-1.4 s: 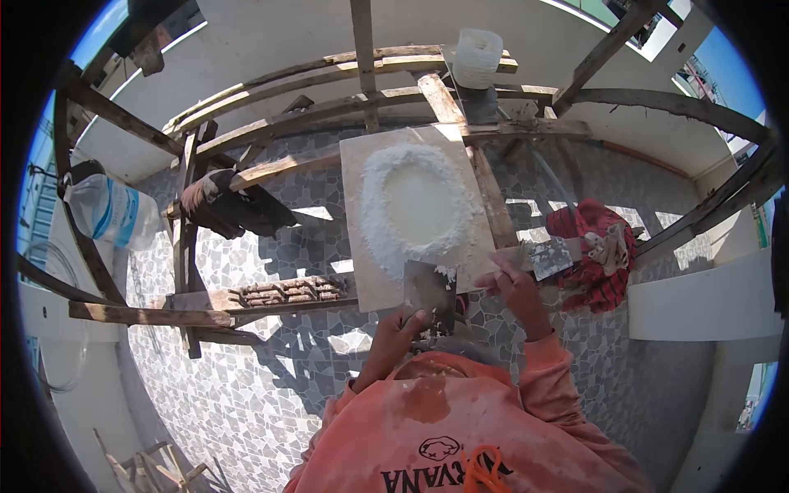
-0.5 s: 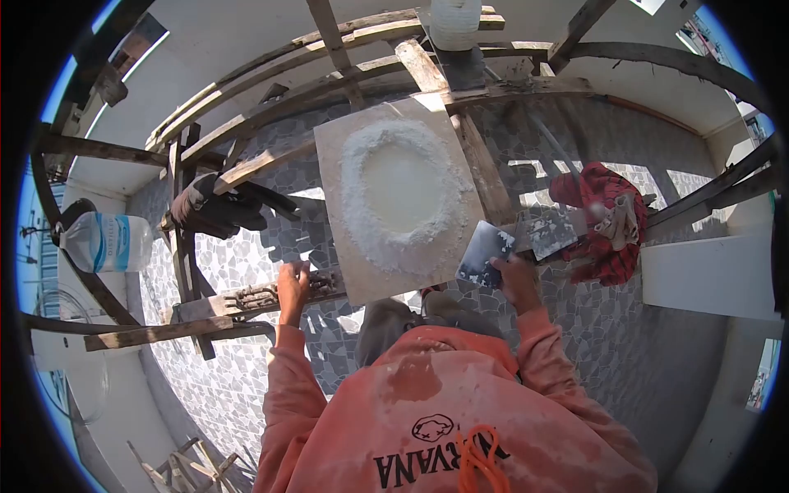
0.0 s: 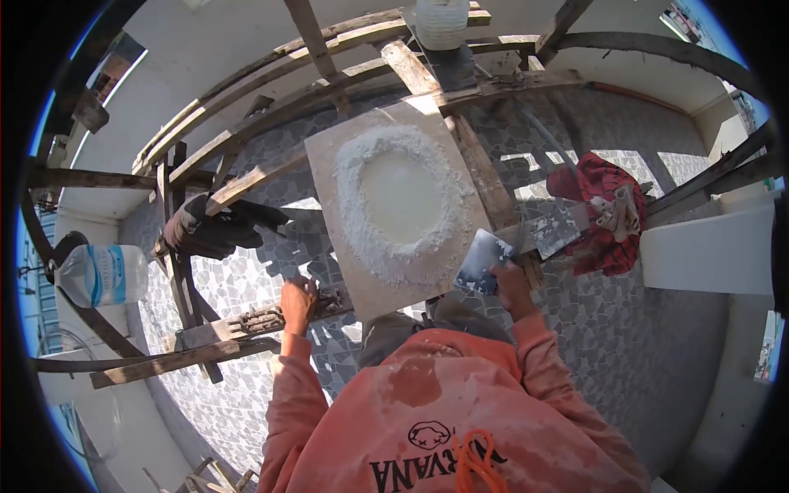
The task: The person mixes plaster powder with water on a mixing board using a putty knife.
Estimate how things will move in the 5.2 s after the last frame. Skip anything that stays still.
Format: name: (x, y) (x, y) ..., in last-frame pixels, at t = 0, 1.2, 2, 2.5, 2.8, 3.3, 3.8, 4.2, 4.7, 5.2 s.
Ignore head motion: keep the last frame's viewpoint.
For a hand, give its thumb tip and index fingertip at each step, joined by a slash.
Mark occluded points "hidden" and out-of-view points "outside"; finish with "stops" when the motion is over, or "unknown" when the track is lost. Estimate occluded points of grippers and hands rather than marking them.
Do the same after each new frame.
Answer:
small dark metal scraper blade: (483, 261) (478, 219) (462, 172) (493, 212) (480, 204) (472, 189) (457, 171) (458, 170) (482, 250) (471, 233)
right hand: (492, 266)/(489, 259) (482, 217)/(486, 211) (468, 169)/(474, 164) (502, 208)/(502, 208) (488, 197)/(488, 196) (477, 180)/(478, 178) (461, 164)/(464, 156) (466, 165)/(469, 158) (490, 251)/(490, 245) (477, 230)/(478, 226)

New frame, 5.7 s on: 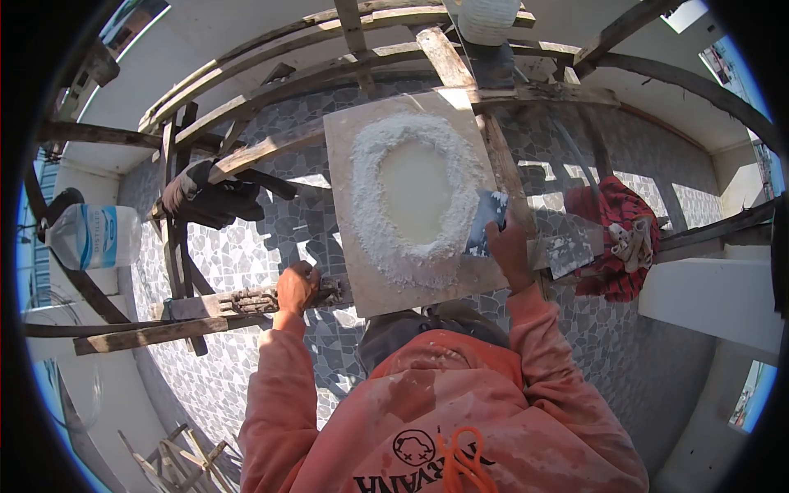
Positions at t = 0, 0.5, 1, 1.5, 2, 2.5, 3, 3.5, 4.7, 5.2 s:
small dark metal scraper blade: (487, 222) (495, 213) (477, 284) (453, 280) (461, 261) (476, 224) (492, 228) (427, 295) (409, 270) (423, 251)
left hand: (314, 270)/(310, 274) (313, 269)/(310, 273) (316, 269)/(311, 273) (316, 272)/(314, 275) (318, 270)/(313, 268) (317, 269)/(313, 268) (317, 269)/(313, 268) (318, 272)/(315, 270) (395, 280)/(397, 285) (426, 345)/(417, 341)
right hand: (493, 221)/(497, 215) (505, 211)/(507, 205) (485, 288)/(484, 283) (460, 284)/(461, 278) (469, 260)/(466, 260) (481, 217)/(482, 224) (501, 226)/(500, 223) (429, 307)/(432, 302) (412, 273)/(410, 273) (414, 269)/(433, 269)

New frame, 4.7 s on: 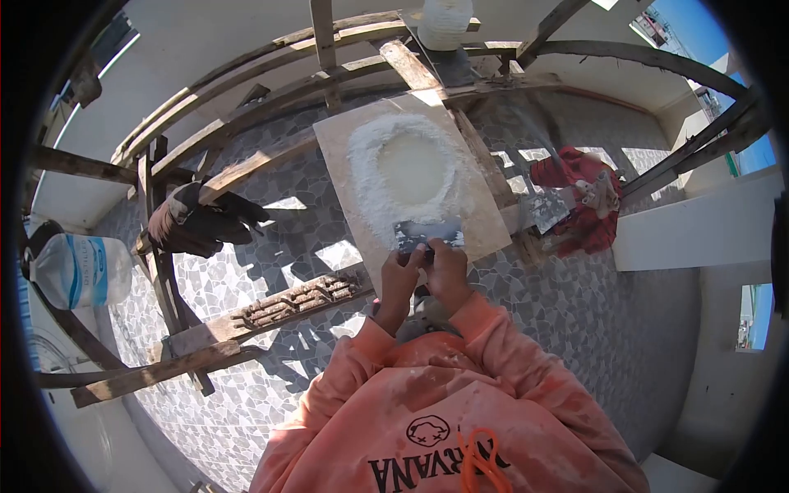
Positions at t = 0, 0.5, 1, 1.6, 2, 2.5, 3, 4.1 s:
small dark metal scraper blade: (427, 238) (438, 216) (452, 217) (467, 212) (466, 211) (498, 197) (481, 118) (435, 115)
larger gray plaster-stained scraper blade: (551, 208) (551, 208) (551, 208) (549, 203) (575, 184) (406, 223) (409, 228) (409, 253)
left hand: (418, 247)/(417, 255) (482, 266)/(471, 269) (566, 220)/(557, 194) (554, 206)/(553, 199) (594, 171)/(586, 162) (411, 201)/(413, 200) (407, 212)/(410, 216) (407, 237)/(410, 240)
right hand: (430, 240)/(427, 242) (435, 232)/(448, 231) (463, 217)/(456, 227) (475, 211)/(472, 222) (482, 216)/(474, 217) (512, 199)/(501, 188) (491, 112)/(485, 109) (435, 107)/(429, 106)

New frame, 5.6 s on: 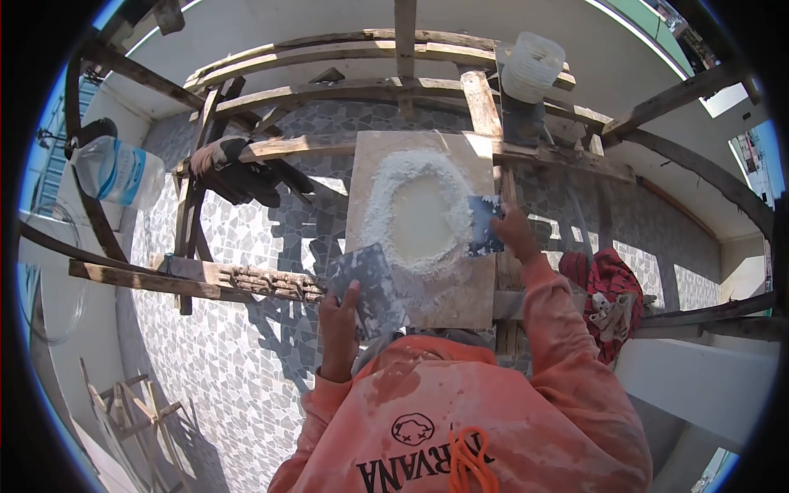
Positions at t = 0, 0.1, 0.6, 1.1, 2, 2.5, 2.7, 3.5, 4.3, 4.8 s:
small dark metal scraper blade: (485, 224) (483, 226) (479, 222) (502, 194) (485, 218) (494, 221) (504, 240) (483, 247) (482, 284) (466, 282)
right hand: (492, 219)/(495, 209) (493, 221)/(497, 212) (487, 218)/(494, 210) (509, 188)/(509, 183) (492, 214)/(499, 204) (504, 218)/(510, 211) (514, 237)/(515, 232) (492, 248)/(497, 240) (495, 289)/(497, 286) (476, 285)/(477, 282)

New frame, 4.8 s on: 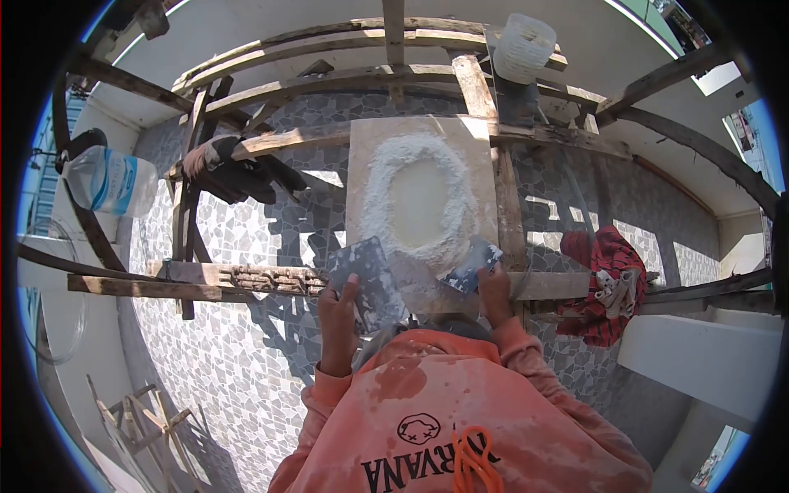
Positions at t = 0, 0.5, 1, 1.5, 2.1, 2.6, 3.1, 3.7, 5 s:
small dark metal scraper blade: (470, 265) (478, 241) (481, 212) (498, 163) (449, 118) (391, 129) (365, 149) (359, 187) (366, 140)
larger gray plaster-stained scraper blade: (366, 285) (362, 287) (361, 288) (359, 294) (372, 314) (374, 321) (384, 304) stops
left hand: (354, 277)/(358, 275) (348, 281)/(353, 280) (348, 283)/(351, 281) (345, 287)/(347, 283) (355, 311)/(360, 314) (359, 321)/(363, 322) (373, 302)/(374, 303) stops
right hand: (481, 267)/(481, 265) (487, 243)/(493, 237) (490, 210)/(496, 199) (510, 157)/(506, 146) (458, 104)/(449, 101) (389, 118)/(378, 119) (370, 143)/(358, 146) (366, 172)/(354, 179) (368, 127)/(351, 129)

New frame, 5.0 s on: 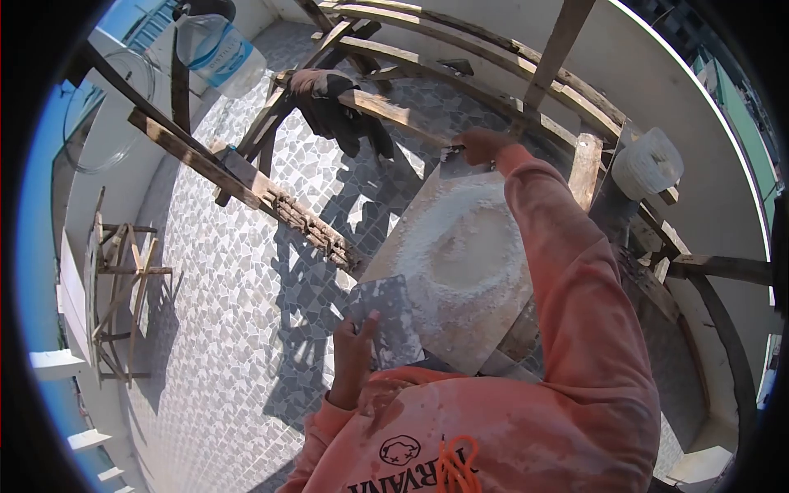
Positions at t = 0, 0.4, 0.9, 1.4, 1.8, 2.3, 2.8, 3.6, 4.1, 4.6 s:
small dark metal scraper blade: (461, 164) (424, 180) (397, 229) (397, 263) (414, 287) (473, 235) (474, 360) (435, 333) (478, 335) (484, 346)
larger gray plaster-stained scraper blade: (383, 322) (371, 328) (361, 330) (362, 325) (364, 322) (360, 305) (364, 272) (339, 277) (355, 284) (362, 285)
left hand: (375, 314)/(377, 312) (359, 322)/(363, 320) (350, 324)/(353, 324) (351, 316)/(355, 325) (351, 315)/(356, 319) (349, 298)/(351, 302) (358, 260)/(362, 264) (334, 264)/(338, 266) (350, 272)/(351, 277) (356, 272)/(359, 275)
right hand: (470, 154)/(454, 145) (430, 172)/(421, 166) (401, 221)/(393, 221) (404, 249)/(398, 251) (415, 277)/(412, 277) (505, 238)/(497, 227) (476, 369)/(482, 365) (439, 339)/(442, 336) (487, 337)/(486, 330) (492, 353)/(494, 344)

